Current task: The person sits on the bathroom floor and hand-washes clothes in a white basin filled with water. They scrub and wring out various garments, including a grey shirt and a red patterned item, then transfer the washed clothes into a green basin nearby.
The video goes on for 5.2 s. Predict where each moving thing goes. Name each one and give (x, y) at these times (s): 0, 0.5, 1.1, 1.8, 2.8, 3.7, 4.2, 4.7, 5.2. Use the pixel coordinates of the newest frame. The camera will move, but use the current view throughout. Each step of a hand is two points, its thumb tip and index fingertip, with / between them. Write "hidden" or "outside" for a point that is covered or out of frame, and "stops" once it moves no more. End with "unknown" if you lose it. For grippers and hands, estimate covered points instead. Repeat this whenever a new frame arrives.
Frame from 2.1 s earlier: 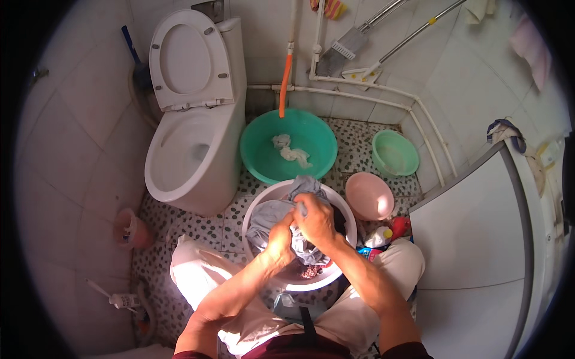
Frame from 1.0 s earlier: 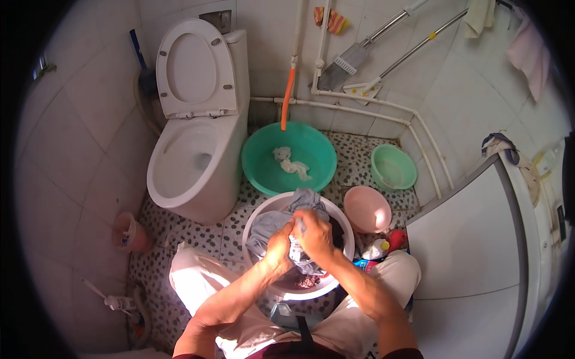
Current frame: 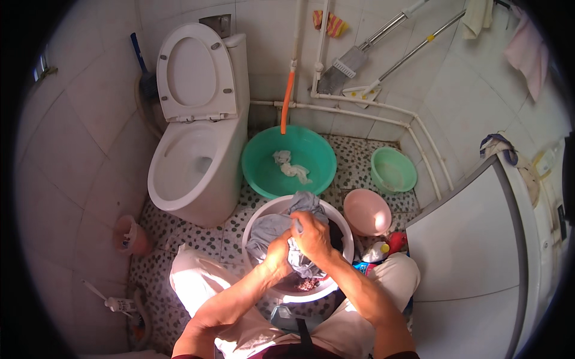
left hand: (291, 229)/(299, 229) (286, 228)/(294, 230) (293, 228)/(301, 229) (287, 227)/(297, 229) (281, 223)/(286, 230) (281, 223)/(291, 226) (285, 224)/(289, 233) (285, 222)/(291, 231) (281, 218)/(282, 230)
right hand: (290, 231)/(289, 223) (281, 245)/(279, 239) (289, 230)/(289, 223) (285, 231)/(286, 224) (282, 241)/(281, 236) (280, 245)/(280, 240) (280, 248)/(280, 243) (285, 239)/(286, 235) (274, 255)/(272, 253)

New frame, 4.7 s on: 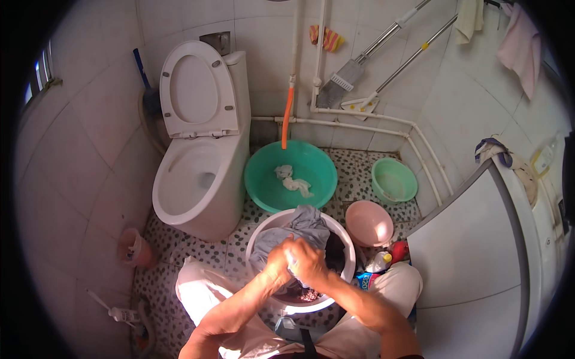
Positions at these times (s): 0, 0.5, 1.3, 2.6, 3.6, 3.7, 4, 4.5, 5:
grey garment: (295, 232) (296, 235) (302, 251) (298, 235) (303, 230) (298, 236) (299, 236) (292, 249) (295, 231)
left hand: (287, 235)/(292, 244) (282, 231)/(284, 243) (302, 241)/(301, 234) (287, 225)/(291, 236) (286, 224)/(292, 234) (280, 225)/(283, 237) (278, 227)/(290, 230) (291, 235)/(298, 234) (290, 234)/(298, 235)
right hand: (286, 252)/(287, 247) (276, 267)/(274, 265) (306, 230)/(313, 226) (274, 258)/(284, 257) (278, 249)/(289, 254) (268, 260)/(279, 263) (271, 261)/(277, 261) (287, 239)/(296, 242) (281, 250)/(287, 251)

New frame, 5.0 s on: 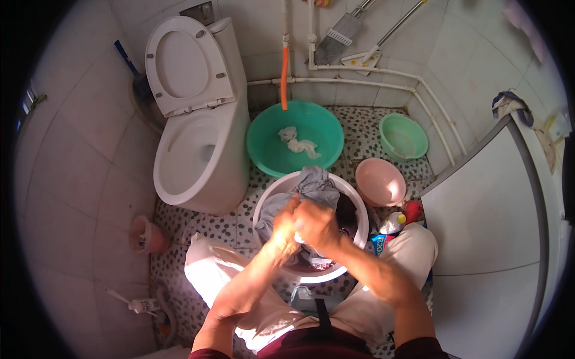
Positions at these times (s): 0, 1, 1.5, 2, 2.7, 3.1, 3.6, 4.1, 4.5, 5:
grey garment: (304, 196) (314, 198) (311, 68) (320, 204) (310, 212) (327, 209) (306, 216) (315, 204) (308, 222) (315, 203)
left hand: (299, 199)/(307, 200) (292, 178)/(286, 169) outside (294, 180)/(293, 163) (277, 206)/(266, 182) (293, 182)/(319, 202) (295, 192)/(310, 193) (294, 201)/(305, 198) (297, 199)/(309, 202) (297, 203)/(308, 202)
right hand: (290, 218)/(296, 219) (346, 146)/(345, 142) outside (319, 176)/(315, 143) (346, 204)/(344, 197) (336, 167)/(334, 162) (303, 205)/(302, 205) (294, 215)/(296, 215) (302, 198)/(306, 205) (296, 214)/(300, 213)

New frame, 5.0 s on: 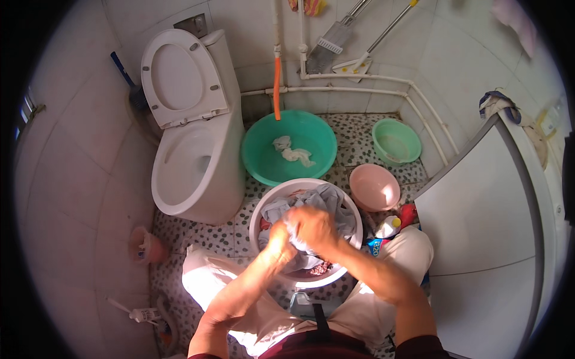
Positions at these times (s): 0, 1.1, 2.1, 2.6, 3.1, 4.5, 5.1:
grey garment: (307, 211) (314, 213) (296, 224) (303, 215) (300, 213) (304, 216) (299, 230)
left hand: (290, 211)/(301, 210) (284, 209)/(296, 212) (252, 193)/(262, 198) (281, 202)/(303, 211) (288, 210)/(297, 210) (284, 211)/(276, 197) (292, 221)/(296, 217)
right hand: (289, 222)/(293, 221) (285, 235)/(288, 236) (335, 217)/(337, 212) (283, 235)/(287, 231) (283, 227)/(292, 227) (336, 179)/(334, 177) (290, 220)/(297, 218)

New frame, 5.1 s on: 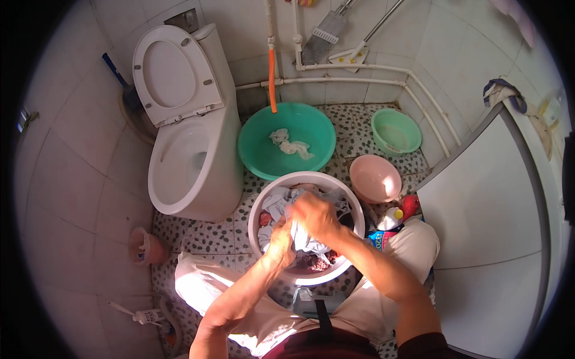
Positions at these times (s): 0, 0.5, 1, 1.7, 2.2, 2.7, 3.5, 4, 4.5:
grey garment: (300, 224) (300, 209) (306, 211) (303, 222) (301, 231) (305, 220) (305, 222) (302, 230) (313, 225)
left hand: (292, 215)/(297, 211) (291, 210)/(297, 206) (288, 217)/(293, 207) (283, 200)/(278, 204) (279, 193)/(298, 195) (287, 204)/(299, 209) (288, 210)/(297, 208) (286, 195)/(285, 190) (291, 196)/(313, 208)
right hand: (290, 214)/(297, 212) (291, 221)/(296, 220) (281, 238)/(284, 238) (313, 199)/(320, 190) (298, 208)/(294, 201) (273, 249)/(278, 245) (282, 239)/(287, 237) (312, 216)/(310, 196) (322, 207)/(315, 189)

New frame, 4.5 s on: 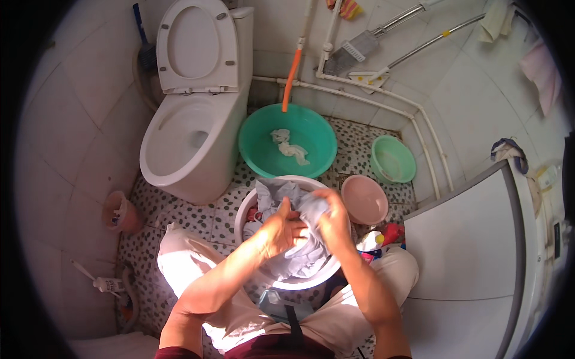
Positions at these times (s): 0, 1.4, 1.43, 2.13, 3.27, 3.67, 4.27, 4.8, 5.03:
grey garment: (302, 232) (281, 231) (290, 235) (296, 235) (296, 209) (286, 210) (290, 210) (281, 209) (291, 215)
left hand: (285, 198)/(303, 215) (291, 214)/(300, 217) (296, 214)/(307, 217) (325, 263)/(315, 252) (275, 203)/(284, 202) (279, 202)/(290, 207) (284, 213)/(292, 215) (290, 220)/(298, 222) (282, 207)/(288, 211)
right hand: (317, 216)/(314, 196) (289, 222)/(296, 228) (300, 210)/(305, 217) (323, 198)/(319, 188) (277, 238)/(285, 236) (283, 224)/(292, 229) (275, 235)/(284, 239) (286, 219)/(293, 224) (262, 250)/(274, 253)

